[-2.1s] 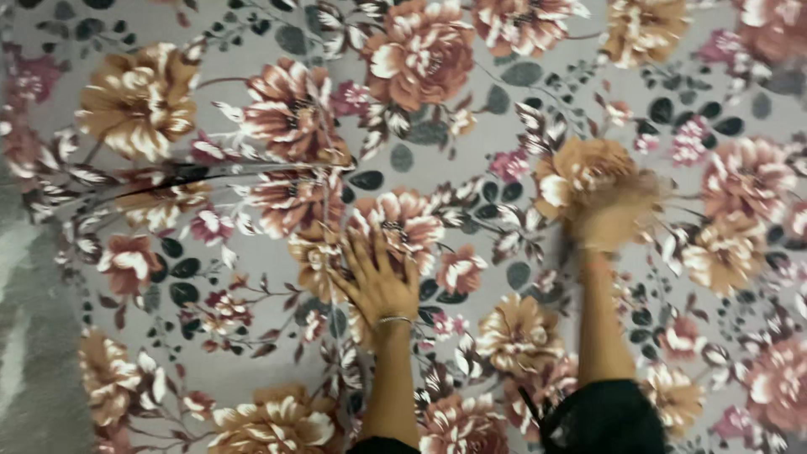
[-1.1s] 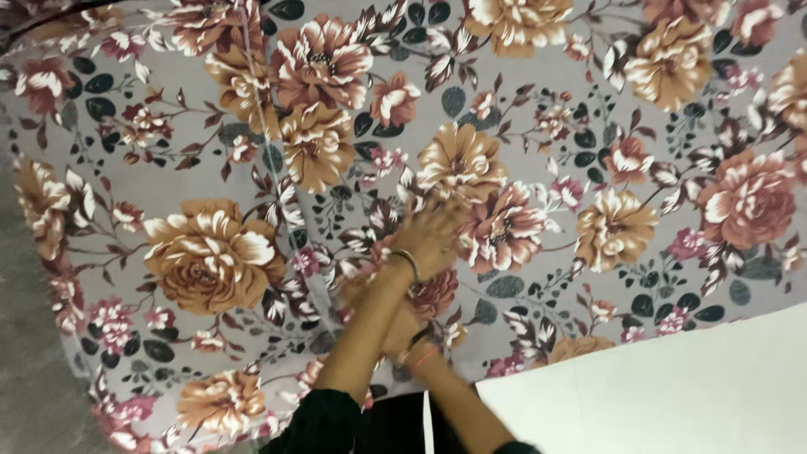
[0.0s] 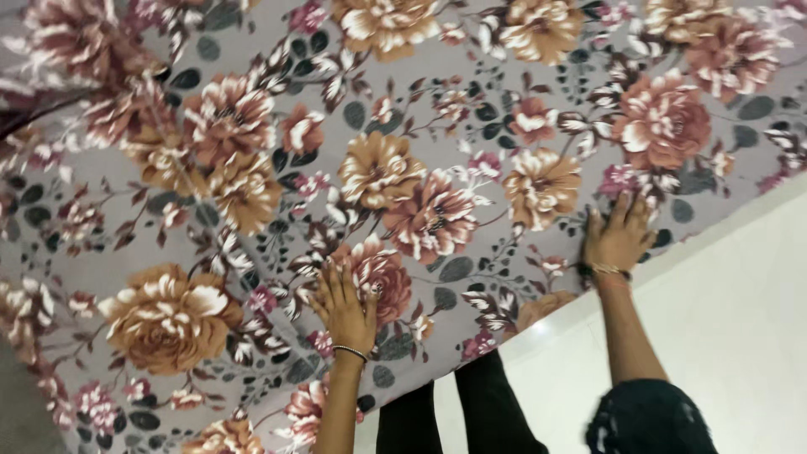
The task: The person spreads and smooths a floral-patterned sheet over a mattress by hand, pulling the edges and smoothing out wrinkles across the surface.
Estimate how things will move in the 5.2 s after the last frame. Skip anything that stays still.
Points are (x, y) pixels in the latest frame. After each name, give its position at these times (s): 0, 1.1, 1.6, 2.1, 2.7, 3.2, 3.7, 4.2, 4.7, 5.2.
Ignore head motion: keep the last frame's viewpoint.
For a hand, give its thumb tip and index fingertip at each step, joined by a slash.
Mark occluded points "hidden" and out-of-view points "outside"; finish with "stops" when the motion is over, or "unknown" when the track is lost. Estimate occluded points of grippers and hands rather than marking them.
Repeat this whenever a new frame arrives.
grey floral bedsheet: (429, 164) (698, 12) outside outside outside outside outside (738, 37) outside outside
left hand: (374, 291)/(343, 263) (787, 128)/(762, 97) (724, 159)/(709, 126) (697, 169)/(666, 145) outside outside outside outside outside outside
right hand: (579, 213)/(610, 192) (731, 160)/(729, 130) (724, 142)/(730, 103) outside outside outside outside outside outside outside

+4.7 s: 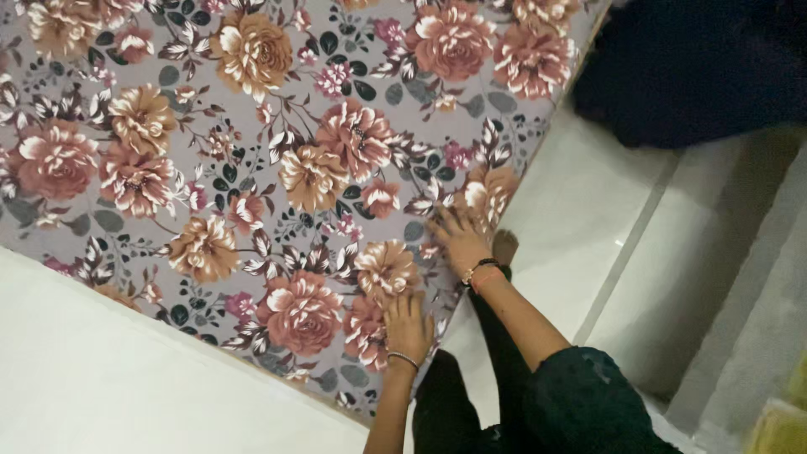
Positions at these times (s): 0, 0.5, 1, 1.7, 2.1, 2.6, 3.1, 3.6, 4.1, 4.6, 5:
grey floral bedsheet: (284, 158) (315, 139) (325, 149) (336, 151) (371, 124) (382, 125) (385, 121) (364, 123) (329, 127) (245, 102) (337, 128)
left hand: (429, 314)/(415, 297) (472, 256)/(453, 247) (503, 248)/(489, 238) (547, 165)/(533, 149) (552, 138)/(538, 130) (599, 94)/(567, 76) (625, 78)/(577, 62) (610, 84)/(571, 73) (577, 97)/(549, 89) (497, 118)/(466, 112) (532, 79)/(495, 74)
right hand: (446, 249)/(430, 221) (482, 226)/(472, 217) (524, 186)/(521, 189) (555, 125)/(543, 125) (557, 47)/(546, 48) outside outside outside (531, 8)/outside outside (536, 51)/(513, 31)

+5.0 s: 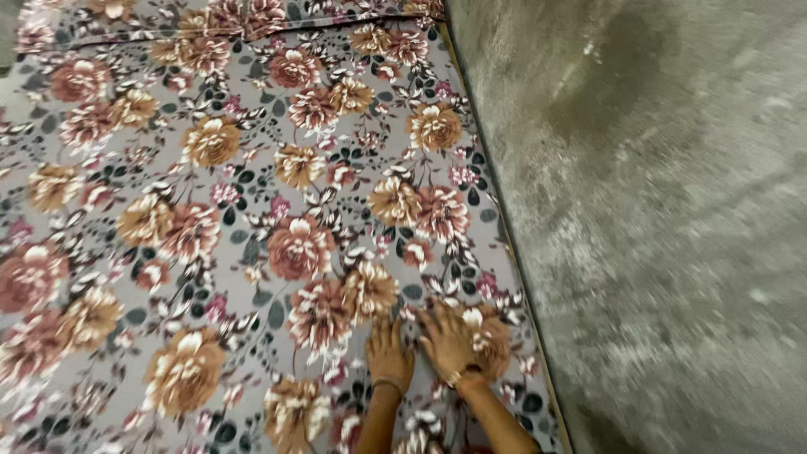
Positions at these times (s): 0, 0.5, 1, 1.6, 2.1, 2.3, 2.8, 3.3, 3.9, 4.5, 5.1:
grey floral bedsheet: (252, 240) (296, 221) (285, 209) (283, 216) (300, 216) (306, 216) (316, 257) (318, 310) (302, 192) (310, 246) (286, 248)
left hand: (411, 351)/(394, 319) (423, 318)/(401, 298) (422, 319)/(399, 293) (423, 322)/(400, 296) (422, 324)/(400, 297) (422, 323)/(400, 296) (420, 308)/(397, 282) (430, 355)/(417, 320) (431, 282)/(426, 253) (442, 366)/(438, 334) (370, 368)/(348, 340)
right hand: (422, 337)/(424, 309) (380, 277)/(371, 253) (481, 195)/(493, 180) (495, 187)/(505, 181) (496, 203)/(509, 185) (493, 207)/(496, 187) (465, 328)/(483, 296) (501, 337)/(521, 313) (474, 235)/(498, 216) (471, 312)/(489, 302) (397, 326)/(403, 296)

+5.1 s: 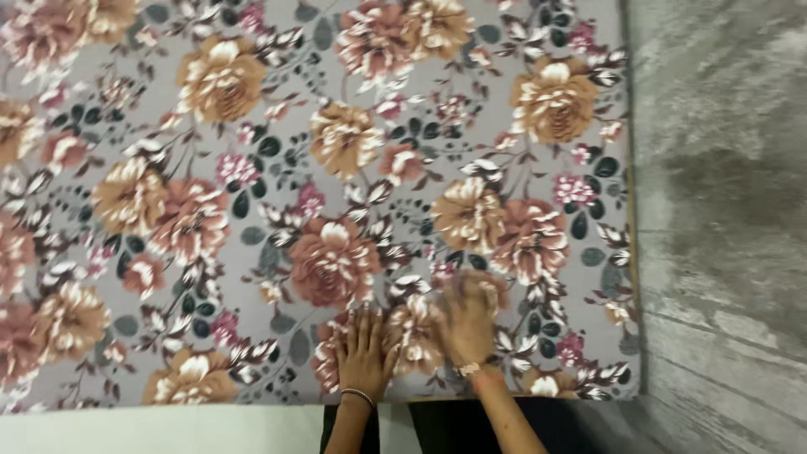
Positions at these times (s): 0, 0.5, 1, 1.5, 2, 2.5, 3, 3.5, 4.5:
grey floral bedsheet: (315, 195) (348, 192) (324, 198) (315, 198) (297, 195) (285, 184) (278, 191) (242, 227) (254, 233)
left hand: (397, 349)/(377, 313) (343, 343)/(319, 314) (271, 371)/(261, 340) (220, 316)/(211, 293) (170, 293)/(160, 276) (143, 298)/(119, 274) (161, 299)/(137, 272) (125, 297)/(120, 269) (72, 339)/(42, 315)
right hand: (436, 314)/(448, 278) (404, 299)/(407, 263) (328, 315)/(333, 278) (263, 346)/(269, 330) (212, 316)/(224, 288) (313, 185)/(326, 158) (179, 320)/(160, 294) (171, 241)/(180, 206) (135, 384)/(128, 348)

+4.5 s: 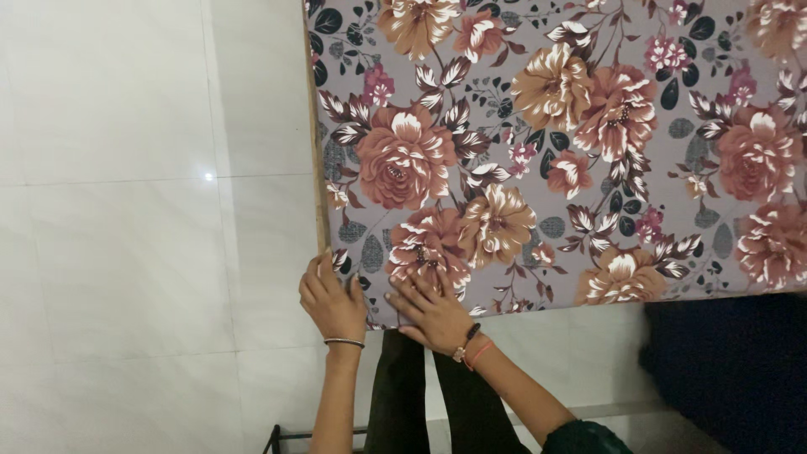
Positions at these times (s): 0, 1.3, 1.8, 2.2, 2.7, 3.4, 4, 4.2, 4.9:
grey floral bedsheet: (561, 151) (547, 159) (566, 111) (567, 107) (557, 113) (532, 111) (529, 125) (481, 117) (453, 105)
left hand: (357, 277)/(325, 254) (367, 272)/(347, 281) (348, 173)/(333, 168) (351, 116)/(335, 124) (347, 164)/(334, 183) (389, 122)/(381, 116) (358, 155)/(343, 165) (342, 180)/(327, 185) (333, 181)/(327, 183)
right hand: (405, 321)/(395, 286) (409, 326)/(395, 307) (474, 191)/(481, 166) (496, 128)/(509, 97) (416, 121)/(428, 86) (381, 165)/(408, 133) (331, 221)/(360, 192) (331, 241)/(349, 217) (327, 273)/(346, 245)

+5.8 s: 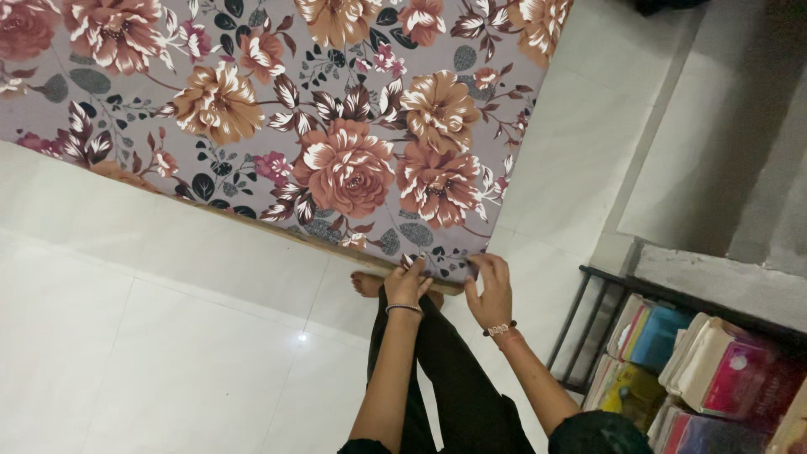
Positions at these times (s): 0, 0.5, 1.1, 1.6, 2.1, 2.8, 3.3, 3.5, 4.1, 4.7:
grey floral bedsheet: (303, 113) (300, 106) (289, 98) (303, 79) (289, 64) (280, 63) (260, 63) (264, 67) (295, 72) (282, 75)
left hand: (420, 258)/(419, 265) (425, 262)/(423, 268) (390, 254)/(388, 264) (411, 259)/(412, 215) (410, 269)/(411, 232) (409, 271)/(412, 232) (382, 275)/(380, 236) (344, 250)/(322, 223) (231, 207)/(224, 211) (220, 184)/(227, 187)
right hand: (470, 278)/(472, 258) (458, 270)/(465, 266) (449, 274)/(470, 263) (440, 213)/(473, 194) (475, 238)/(487, 234) (458, 238)/(490, 220) (434, 257)/(471, 239) (389, 259)/(404, 228) (371, 261)/(366, 258) (346, 229)/(340, 232)

